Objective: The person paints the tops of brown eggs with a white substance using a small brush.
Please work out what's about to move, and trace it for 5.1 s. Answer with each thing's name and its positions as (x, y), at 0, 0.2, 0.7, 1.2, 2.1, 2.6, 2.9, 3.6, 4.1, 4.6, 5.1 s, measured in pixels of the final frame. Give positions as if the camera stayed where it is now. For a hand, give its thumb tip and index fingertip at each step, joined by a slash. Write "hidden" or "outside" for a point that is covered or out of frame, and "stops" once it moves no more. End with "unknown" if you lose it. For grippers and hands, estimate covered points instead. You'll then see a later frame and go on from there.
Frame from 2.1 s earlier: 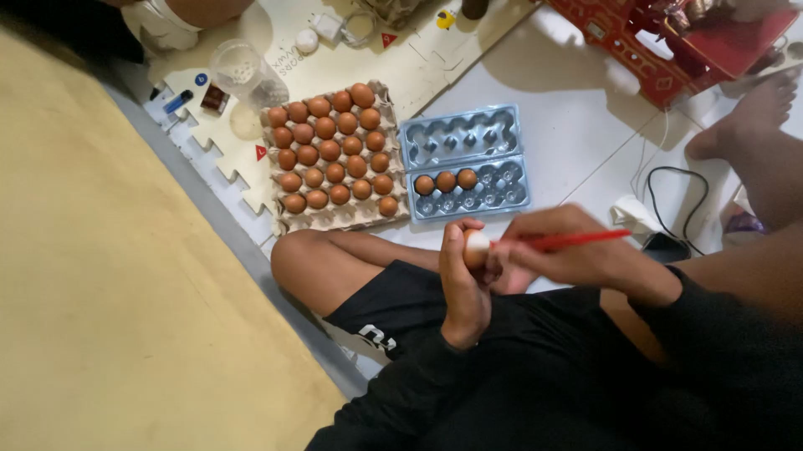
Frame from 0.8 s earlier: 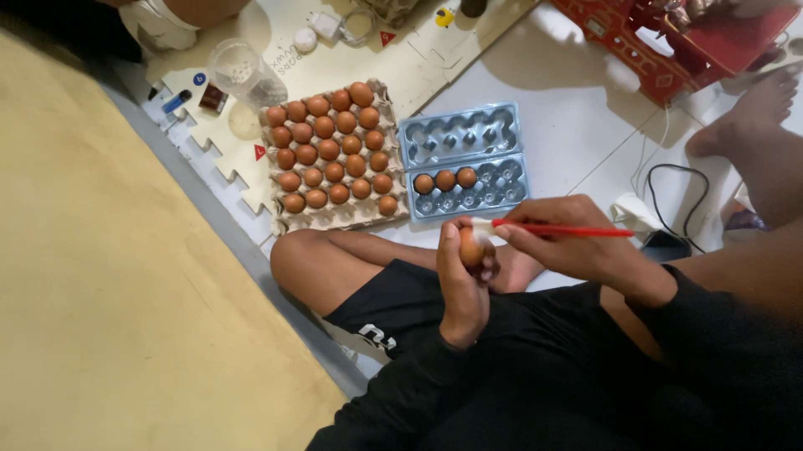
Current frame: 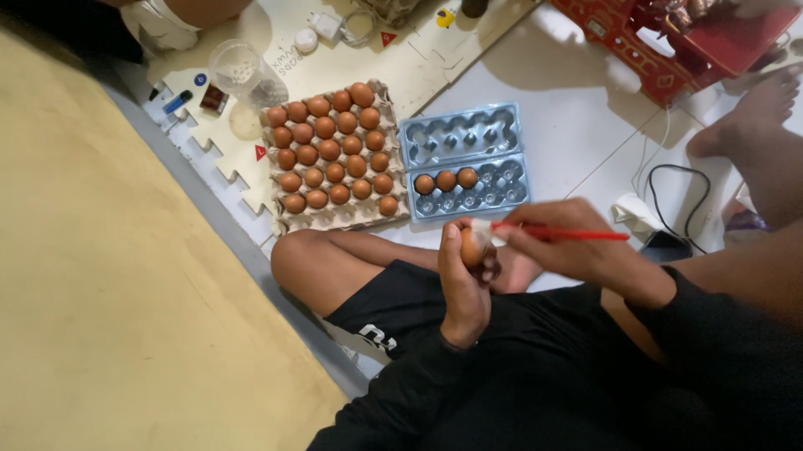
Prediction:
red paintbrush with white bristles: (551, 232) (543, 252) (545, 256) (545, 249) (543, 250) (546, 259) (542, 254) (555, 237) (554, 233) (542, 251) (541, 257)
right hand: (503, 236)/(497, 233) (492, 268)/(493, 273) (498, 272)/(499, 273) (503, 265)/(498, 267) (496, 256)/(496, 259) (495, 270)/(497, 273) (492, 268)/(493, 273) (505, 245)/(503, 242) (505, 234)/(501, 232) (493, 261)/(493, 259) (493, 273)/(499, 276)

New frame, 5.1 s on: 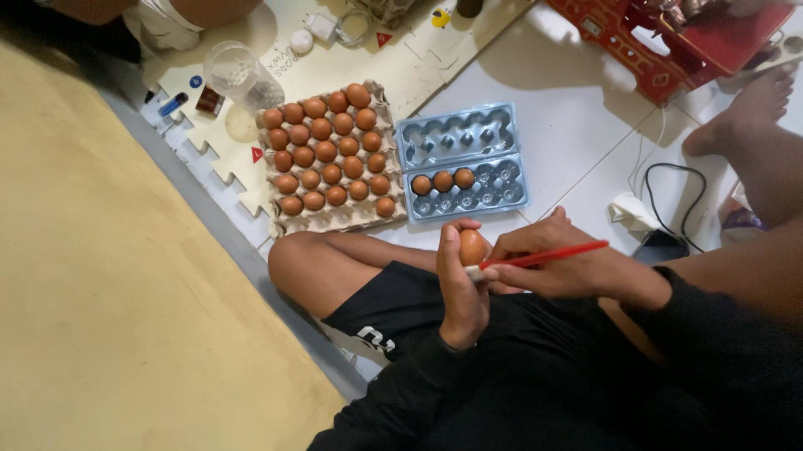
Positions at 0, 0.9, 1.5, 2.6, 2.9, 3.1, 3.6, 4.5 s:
red paintbrush with white bristles: (537, 258) (543, 239) (551, 237) (551, 249) (549, 245) (542, 256) (582, 227) (555, 250)
left hand: (451, 231)/(474, 224) (452, 232)/(477, 229) (448, 231)/(476, 226) (455, 232)/(482, 228) (455, 229)/(482, 228) (453, 231)/(478, 226) (472, 234)/(487, 222) (458, 233)/(491, 225)
right hand: (490, 274)/(496, 277) (500, 246)/(493, 240) (500, 236)/(490, 224) (494, 253)/(492, 241) (497, 249)/(492, 239) (491, 270)/(483, 263) (532, 224)/(522, 213) (518, 257)/(510, 247)

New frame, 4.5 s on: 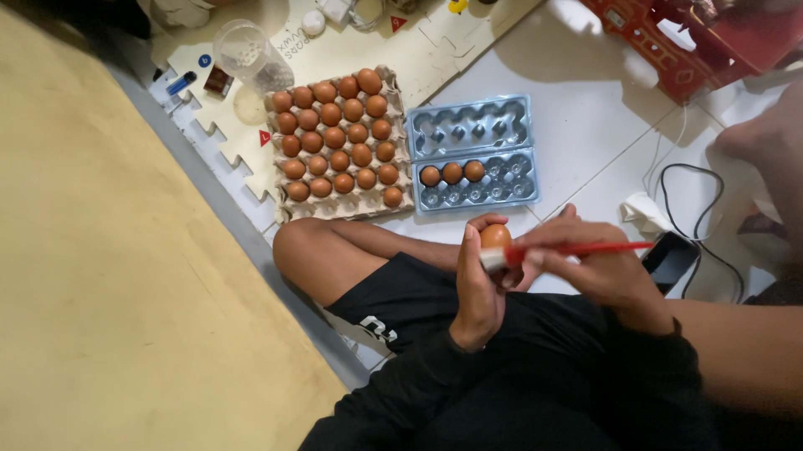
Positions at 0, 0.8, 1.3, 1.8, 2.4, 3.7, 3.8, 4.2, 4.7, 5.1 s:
right hand: (529, 256)/(520, 245) (524, 242)/(520, 226) (511, 258)/(507, 257) (513, 269)/(505, 271) (531, 230)/(523, 226) (527, 257)/(516, 253) (535, 234)/(523, 230) (526, 251)/(511, 248) (524, 254)/(513, 250) (531, 251)/(517, 249)

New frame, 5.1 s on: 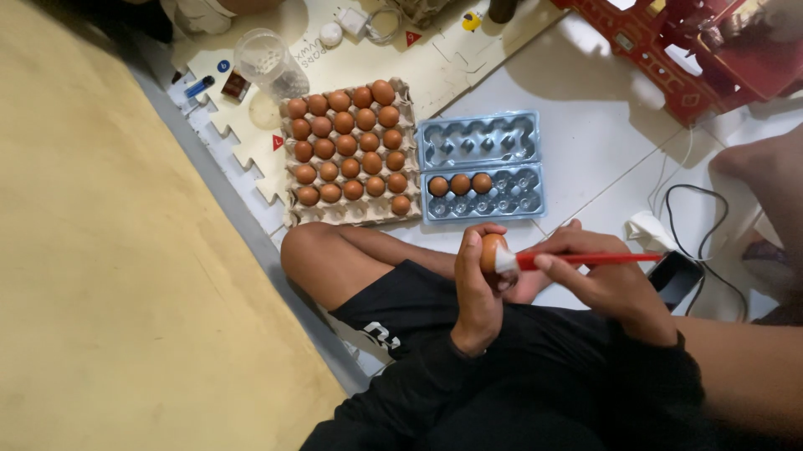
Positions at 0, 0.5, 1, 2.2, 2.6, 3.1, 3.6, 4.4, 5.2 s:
right hand: (539, 261)/(525, 259) (542, 259)/(527, 254) (541, 268)/(521, 258) (543, 276)/(523, 268) (549, 260)/(535, 252) (547, 256)/(536, 246) (538, 266)/(525, 254) (542, 259)/(529, 245) (535, 270)/(521, 260)

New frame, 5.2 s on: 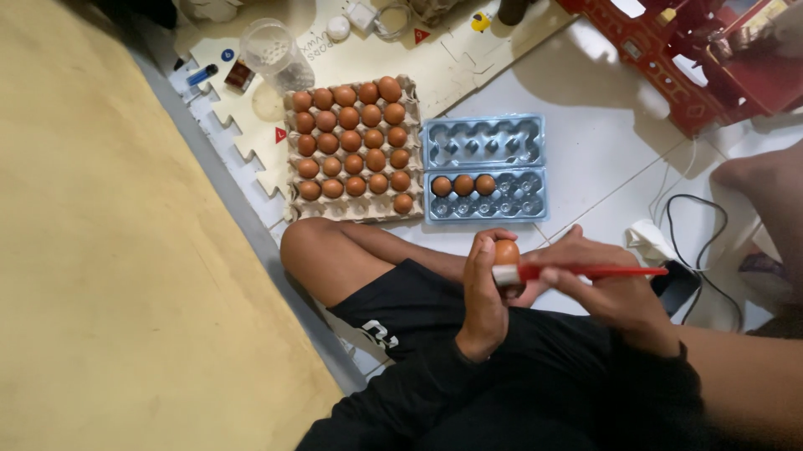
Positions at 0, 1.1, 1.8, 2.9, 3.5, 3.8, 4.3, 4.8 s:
right hand: (542, 273)/(528, 264) (540, 273)/(529, 260) (541, 268)/(531, 259) (543, 266)/(532, 256) (540, 274)/(528, 261) (539, 266)/(531, 248) (544, 257)/(532, 243) (530, 268)/(519, 261)

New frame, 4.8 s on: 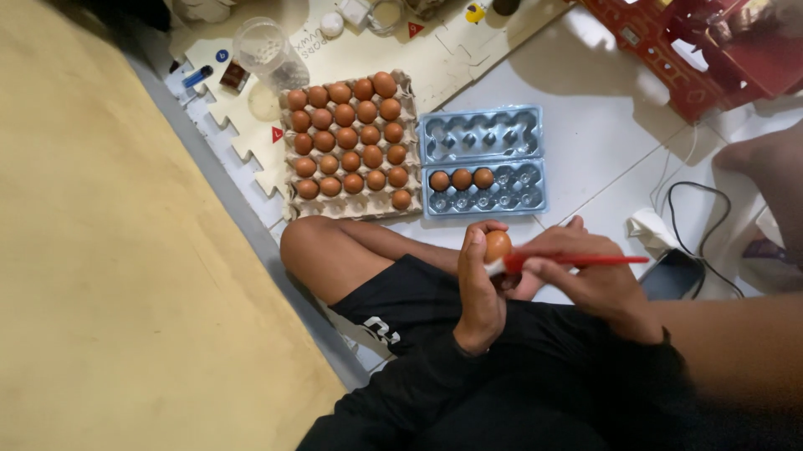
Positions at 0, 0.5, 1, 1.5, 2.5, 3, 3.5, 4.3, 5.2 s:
left hand: (479, 233)/(503, 225) (471, 231)/(498, 225) (468, 231)/(493, 225) (475, 232)/(500, 229) (473, 232)/(500, 227) (468, 234)/(494, 227) (464, 227)/(491, 221) stops
right hand: (526, 260)/(515, 254) (522, 265)/(511, 253) (514, 279)/(502, 266) (530, 257)/(522, 246) (527, 260)/(520, 250) (515, 271)/(509, 259) (528, 252)/(520, 242) (523, 251)/(516, 239) (521, 255)/(511, 242)

